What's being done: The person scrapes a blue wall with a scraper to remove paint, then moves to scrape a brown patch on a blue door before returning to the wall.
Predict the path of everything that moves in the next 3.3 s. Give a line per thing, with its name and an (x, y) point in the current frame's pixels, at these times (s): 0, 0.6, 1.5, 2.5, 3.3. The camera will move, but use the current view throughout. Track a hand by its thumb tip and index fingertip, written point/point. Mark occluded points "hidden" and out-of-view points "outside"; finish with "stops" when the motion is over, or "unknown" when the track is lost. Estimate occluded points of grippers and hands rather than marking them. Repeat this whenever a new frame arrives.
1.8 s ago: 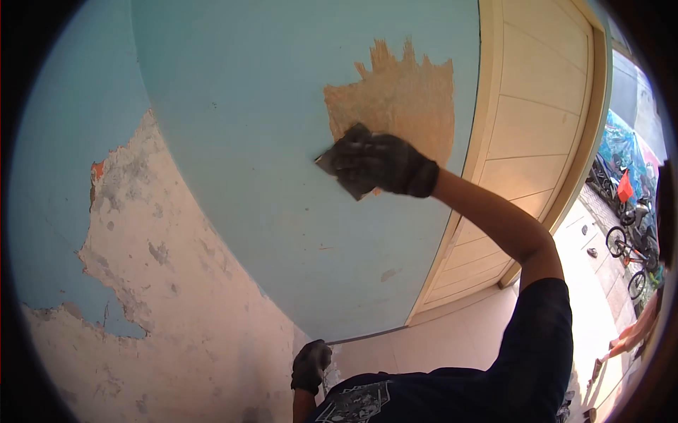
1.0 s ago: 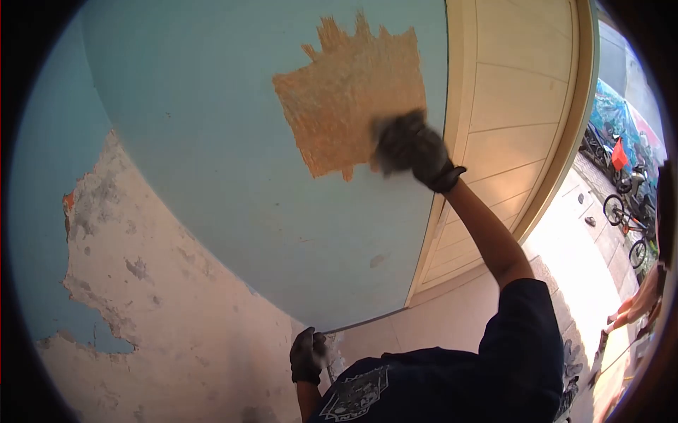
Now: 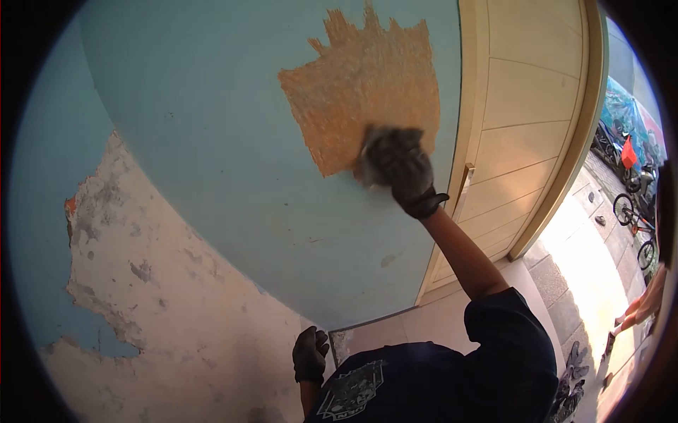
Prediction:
black sandpaper pad: (385, 153) (350, 309) (360, 313) (340, 318) (251, 97)
left hand: (310, 330)/(314, 328) (340, 324)/(340, 318) (354, 328)/(356, 319) (344, 343)/(337, 320) (272, 129)/(261, 105)
right hand: (391, 158)/(385, 140) (369, 320)/(359, 312) (376, 337)/(367, 317) (363, 329)/(355, 319) (387, 304)/(387, 305)

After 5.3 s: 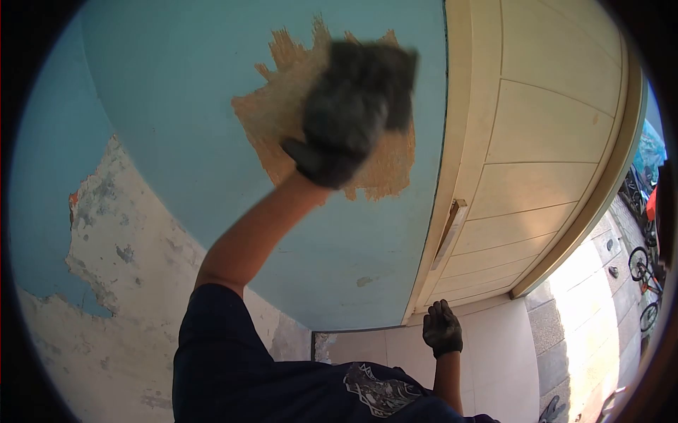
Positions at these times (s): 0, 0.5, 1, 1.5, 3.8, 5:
black sandpaper pad: (373, 82) (331, 309) (232, 258) (335, 181) (354, 145) (204, 177)
left hand: (378, 148)/(393, 121) (330, 320)/(331, 313) (235, 267)/(234, 252) (322, 167)/(332, 146) (336, 157)/(331, 135) (231, 199)/(215, 188)
right hand: (430, 315)/(429, 310) (341, 188)/(358, 124) (317, 192)/(332, 132) (371, 289)/(374, 268) (416, 327)/(400, 325) (391, 299)/(373, 301)

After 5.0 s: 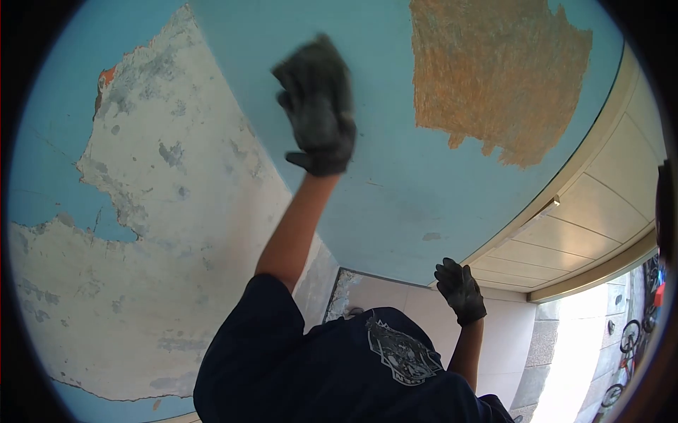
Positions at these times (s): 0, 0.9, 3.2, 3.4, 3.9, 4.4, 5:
black sandpaper pad: (312, 72) (395, 233) outside (559, 5) (419, 104) (465, 103) (447, 98)
left hand: (344, 107)/(324, 88) (400, 242)/(407, 219) (374, 232)/(381, 223) (367, 226)/(375, 221) (345, 243)/(366, 215) (359, 214)/(396, 233) (365, 251)/(365, 245)
right hand: (468, 268)/(446, 264) (452, 266)/(437, 259) (538, 12)/outside (514, 15)/outside (477, 69)/(474, 37) (466, 114)/(460, 90) (492, 90)/(496, 56)

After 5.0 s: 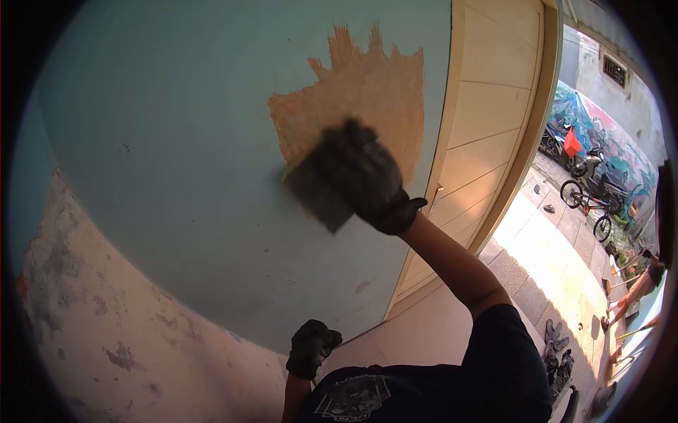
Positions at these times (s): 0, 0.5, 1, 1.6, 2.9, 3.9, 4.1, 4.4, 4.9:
black sandpaper pad: (326, 183) (360, 251) (351, 331) (504, 160) (430, 95) (386, 134) (393, 121) (388, 118) (428, 91)
left hand: (328, 337)/(325, 332) (326, 328)/(322, 314) (335, 323)/(338, 325) (309, 323)/(314, 315) (323, 326)/(328, 325) (321, 339)/(326, 333) stops
right hand: (358, 153)/(352, 125) (355, 273)/(346, 252) (365, 346)/(358, 331) (473, 164)/(473, 147) (412, 115)/(405, 94) (410, 123)/(387, 104) (415, 114)/(402, 94) (418, 101)/(404, 83) (427, 101)/(417, 81)

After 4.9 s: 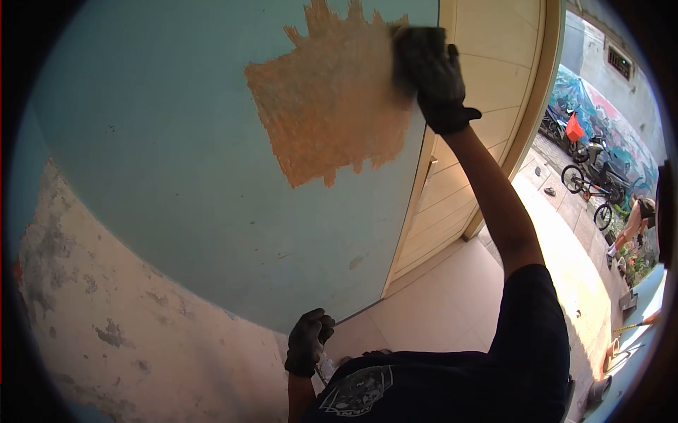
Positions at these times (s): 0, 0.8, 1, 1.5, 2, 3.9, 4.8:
black sandpaper pad: (416, 58) (391, 19) (378, 36) (251, 113) (329, 297) (304, 22) (375, 165)
left hand: (314, 320)/(318, 310) (320, 317)/(324, 304) (316, 323)/(321, 311) (307, 326)/(308, 314) (320, 329)/(296, 304) (368, 106)/(359, 75) (383, 181)/(375, 157)
right hand: (416, 68)/(403, 49) (297, 121)/(289, 92) (365, 52)/(371, 20) (289, 86)/(287, 53) (339, 287)/(322, 286) (422, 195)/(436, 142) (416, 203)/(433, 144)

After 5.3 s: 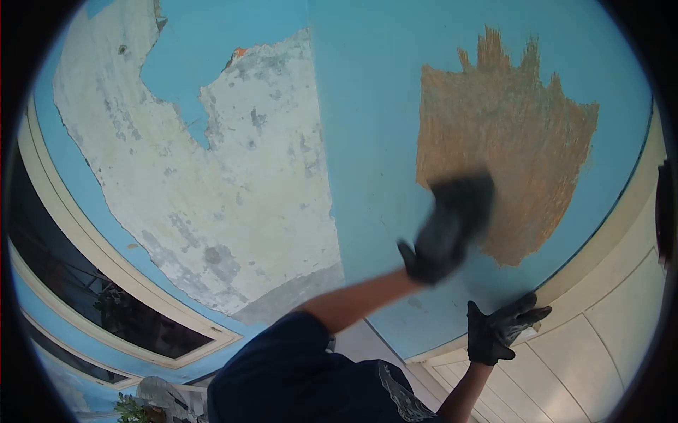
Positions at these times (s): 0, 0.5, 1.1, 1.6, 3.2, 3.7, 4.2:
black sandpaper pad: (464, 201) (463, 218) (387, 71) (388, 45) (508, 126) (563, 234) (543, 298)
left hand: (460, 219)/(470, 195) (448, 215)/(450, 190) (407, 104)/(402, 90) (400, 79)/(396, 69) (493, 141)/(506, 114) (546, 227)/(566, 207) (537, 287)/(561, 274)
right hand: (475, 308)/(538, 295) (481, 304)/(538, 296) (478, 305)/(537, 294) (480, 308)/(535, 295) (478, 312)/(532, 297) (472, 320)/(521, 301) (471, 315)/(505, 300)

